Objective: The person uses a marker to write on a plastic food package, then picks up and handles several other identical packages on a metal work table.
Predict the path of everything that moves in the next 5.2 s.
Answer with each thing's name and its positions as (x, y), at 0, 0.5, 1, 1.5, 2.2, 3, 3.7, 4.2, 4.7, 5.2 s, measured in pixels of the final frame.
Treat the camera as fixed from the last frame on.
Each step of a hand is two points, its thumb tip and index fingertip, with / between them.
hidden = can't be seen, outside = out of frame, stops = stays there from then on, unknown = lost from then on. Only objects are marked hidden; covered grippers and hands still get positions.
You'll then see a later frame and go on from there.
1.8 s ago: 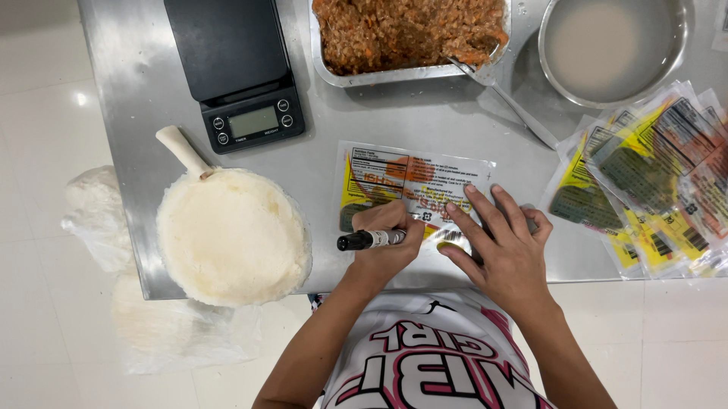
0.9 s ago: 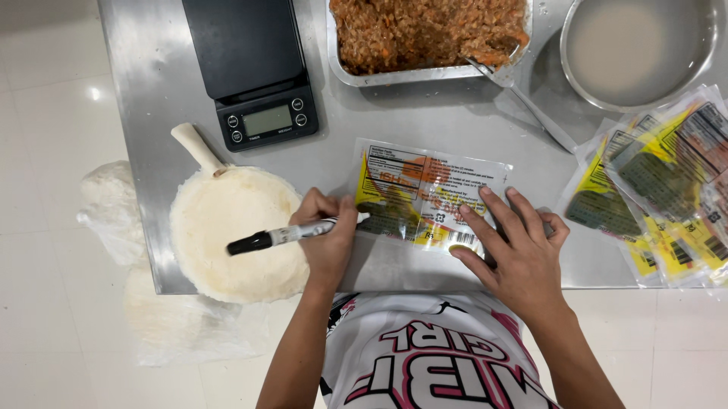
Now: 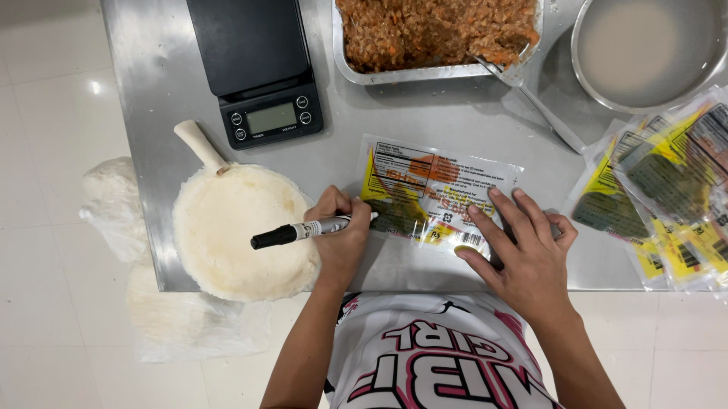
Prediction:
white marker pen: (317, 227) (310, 224) (334, 233) (343, 234) (300, 241) (315, 233) (402, 223) (422, 236) outside outside
black marker cap: (274, 236) (258, 231) (289, 242) (305, 243) (254, 253) (307, 304) (503, 237) (498, 248) (618, 183) outside
printed plastic food package: (438, 198) (438, 196) (438, 195) (440, 195) (439, 195) (684, 180) stops
left hand: (356, 198)/(346, 219) (354, 198)/(342, 220) (374, 199)/(363, 223) (380, 200)/(362, 230) (339, 207)/(330, 232) (345, 186)/(340, 173) (381, 181)/(432, 220) (419, 202)/(448, 239) (477, 253)/(475, 197) (514, 298)/(529, 265)
right hand: (460, 248)/(468, 212) (461, 247)/(468, 210) (461, 246)/(470, 210) (461, 247)/(470, 210) (461, 247)/(468, 211) (681, 263)/(701, 246) (488, 247)/(516, 245) (479, 259)/(523, 259) (714, 180)/outside outside

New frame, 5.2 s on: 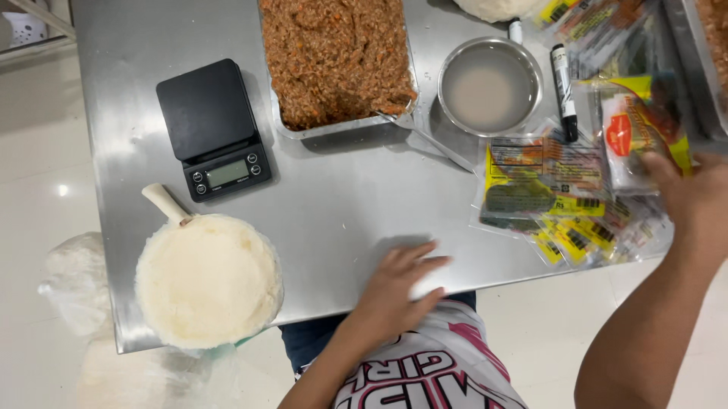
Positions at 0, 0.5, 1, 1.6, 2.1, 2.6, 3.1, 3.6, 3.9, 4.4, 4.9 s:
stack of printed plastic food packages: (574, 210) (576, 206) (548, 218) (527, 220) (485, 244) (456, 312) (440, 244) (468, 239) (466, 238) (479, 246) (477, 236)
left hand: (439, 288)/(445, 259) (527, 265)/(540, 211) (508, 245)/(512, 223) (467, 255)/(475, 184) (416, 233)/(359, 149) (360, 161)/(442, 154) (391, 235)/(394, 218) (402, 251)/(419, 213) (403, 234)/(411, 217) (431, 260)/(418, 224) (423, 242)/(419, 208)
right hand: (655, 150)/(697, 160) (603, 209)/(673, 206) (575, 241)/(593, 235) (565, 243)/(592, 236) (541, 271)/(530, 253) (500, 321)/(464, 253) (507, 231)/(494, 198) (510, 258)/(554, 197) (492, 245)/(540, 203) (496, 268)/(545, 212) (513, 242)/(589, 207)

